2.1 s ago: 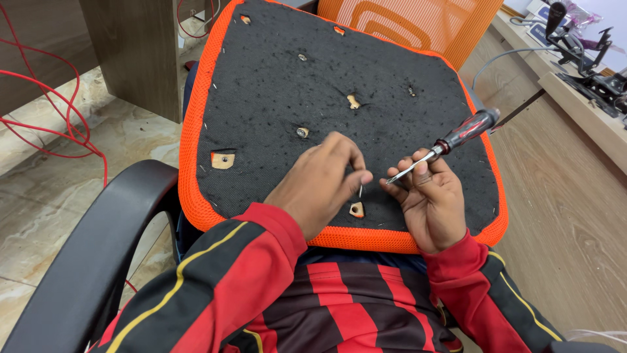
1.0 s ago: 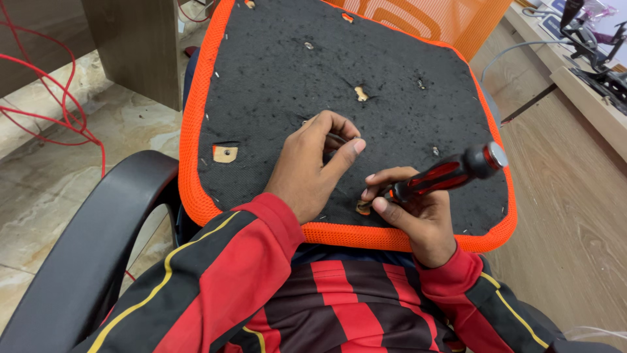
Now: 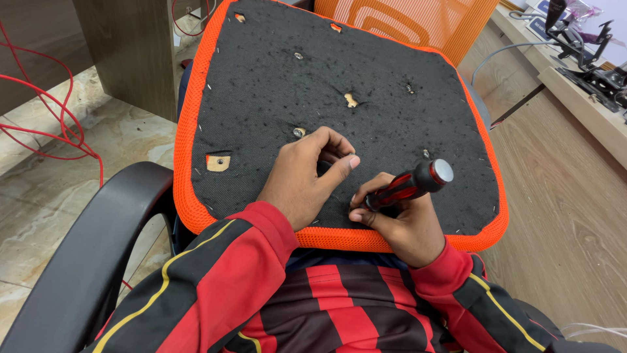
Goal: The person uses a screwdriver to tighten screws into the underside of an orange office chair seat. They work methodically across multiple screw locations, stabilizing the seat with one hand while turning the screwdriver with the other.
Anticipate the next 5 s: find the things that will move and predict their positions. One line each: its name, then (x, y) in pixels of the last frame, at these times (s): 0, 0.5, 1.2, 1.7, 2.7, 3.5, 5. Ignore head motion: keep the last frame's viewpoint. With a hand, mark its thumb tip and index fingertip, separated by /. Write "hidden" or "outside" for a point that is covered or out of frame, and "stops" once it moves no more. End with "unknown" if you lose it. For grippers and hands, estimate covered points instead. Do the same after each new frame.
red and black screwdriver: (397, 191) (402, 190) (394, 185) (392, 191) (456, 151) (464, 139) (457, 143)
left hand: (353, 158)/(346, 156) (353, 156)/(347, 154) (354, 156)/(346, 155) (352, 148)/(344, 148) (371, 202)/(370, 196) (353, 198)/(370, 186) (359, 212)/(359, 211)
right hand: (354, 215)/(358, 203) (377, 211)/(375, 174) (373, 202)/(377, 174) (363, 220)/(364, 186) (435, 159)/(439, 140) (420, 161)/(438, 134) (422, 162)/(425, 149)

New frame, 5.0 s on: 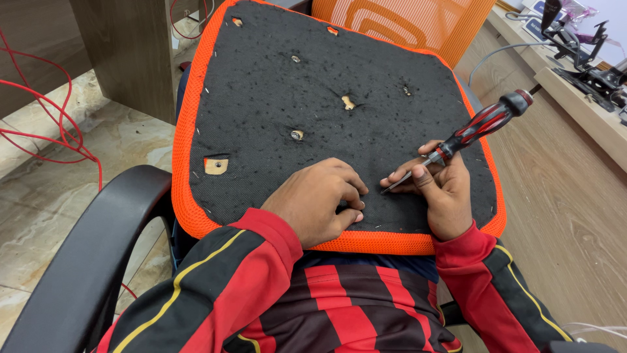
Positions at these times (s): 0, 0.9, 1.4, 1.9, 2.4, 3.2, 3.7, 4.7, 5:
red and black screwdriver: (455, 144) (442, 147) (438, 151) (440, 154) (426, 151) (411, 149) (411, 149) (413, 151) (408, 153)
left hand: (357, 214)/(357, 212) (358, 218)/(352, 209) (362, 218)/(350, 211) (362, 217)/(352, 210) (362, 217)/(349, 212) (361, 219)/(352, 201) (360, 220)/(352, 194) (358, 219)/(367, 160) (358, 216)/(367, 162)
right hand: (420, 163)/(423, 151) (405, 175)/(403, 150) (403, 176)/(400, 157) (393, 182)/(401, 165) (381, 187)/(380, 165) (379, 192)/(372, 179) (380, 192)/(373, 177) (371, 192)/(369, 182) (370, 196)/(366, 184)

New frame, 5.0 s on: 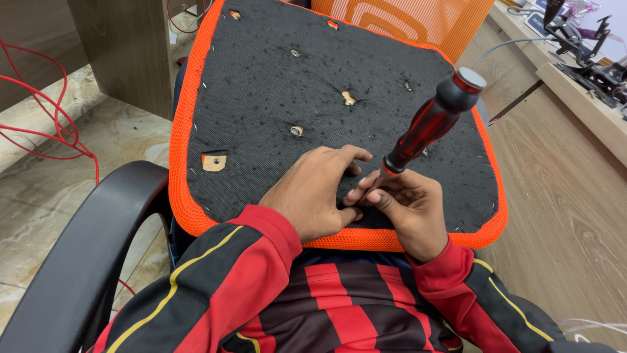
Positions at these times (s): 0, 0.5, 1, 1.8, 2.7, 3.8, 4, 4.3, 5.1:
left hand: (357, 212)/(365, 158) (355, 214)/(365, 160) (358, 213)/(366, 163) (361, 216)/(367, 165) (361, 215)/(368, 168) stops

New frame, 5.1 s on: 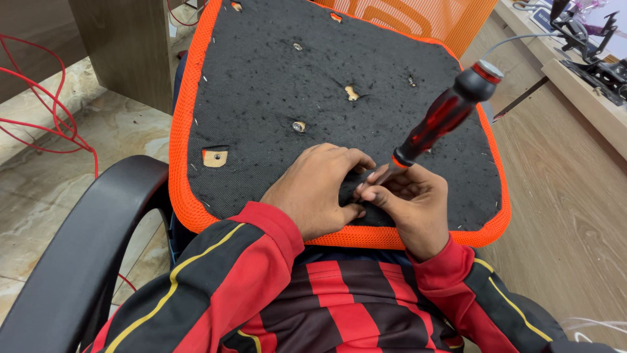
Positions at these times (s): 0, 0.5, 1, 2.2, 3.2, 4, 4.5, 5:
red and black screwdriver: (416, 143) (405, 135) (413, 140) (417, 142) (416, 152) (400, 138) (410, 147) (413, 142)

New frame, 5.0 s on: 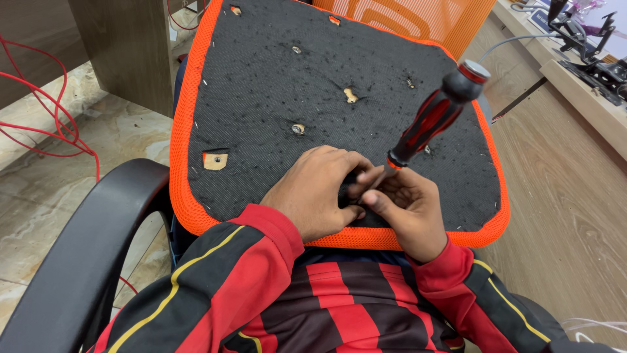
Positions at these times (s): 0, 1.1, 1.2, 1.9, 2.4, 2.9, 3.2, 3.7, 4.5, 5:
red and black screwdriver: (411, 142) (399, 132) (413, 139) (401, 133) (422, 139) (431, 142) (499, 124) (501, 123) (517, 118) (500, 97)
left hand: (360, 211)/(366, 176) (362, 213)/(367, 174) (361, 213)/(367, 173) (336, 195)/(362, 172) (339, 190)/(355, 146) (342, 182)/(329, 122) (305, 135)/(275, 83) (300, 134)/(293, 123) (305, 125)/(285, 106) (311, 140)/(295, 105)
right hand: (366, 196)/(366, 181) (368, 190)/(365, 178) (366, 192)/(369, 181) (365, 192)/(369, 176) (373, 187)/(377, 178) (381, 188)/(385, 180) (438, 154)/(446, 144) (447, 148)/(453, 140) (460, 139)/(466, 132) (445, 132)/(452, 127)

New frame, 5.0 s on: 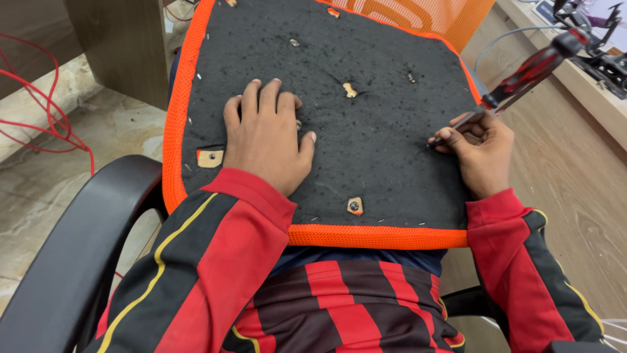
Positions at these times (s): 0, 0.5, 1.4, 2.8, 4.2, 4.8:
red and black screwdriver: (502, 93) (482, 86) (499, 99) (499, 91) (500, 98) (500, 96)
left hand: (309, 138)/(293, 103) (331, 169)/(310, 104) stops

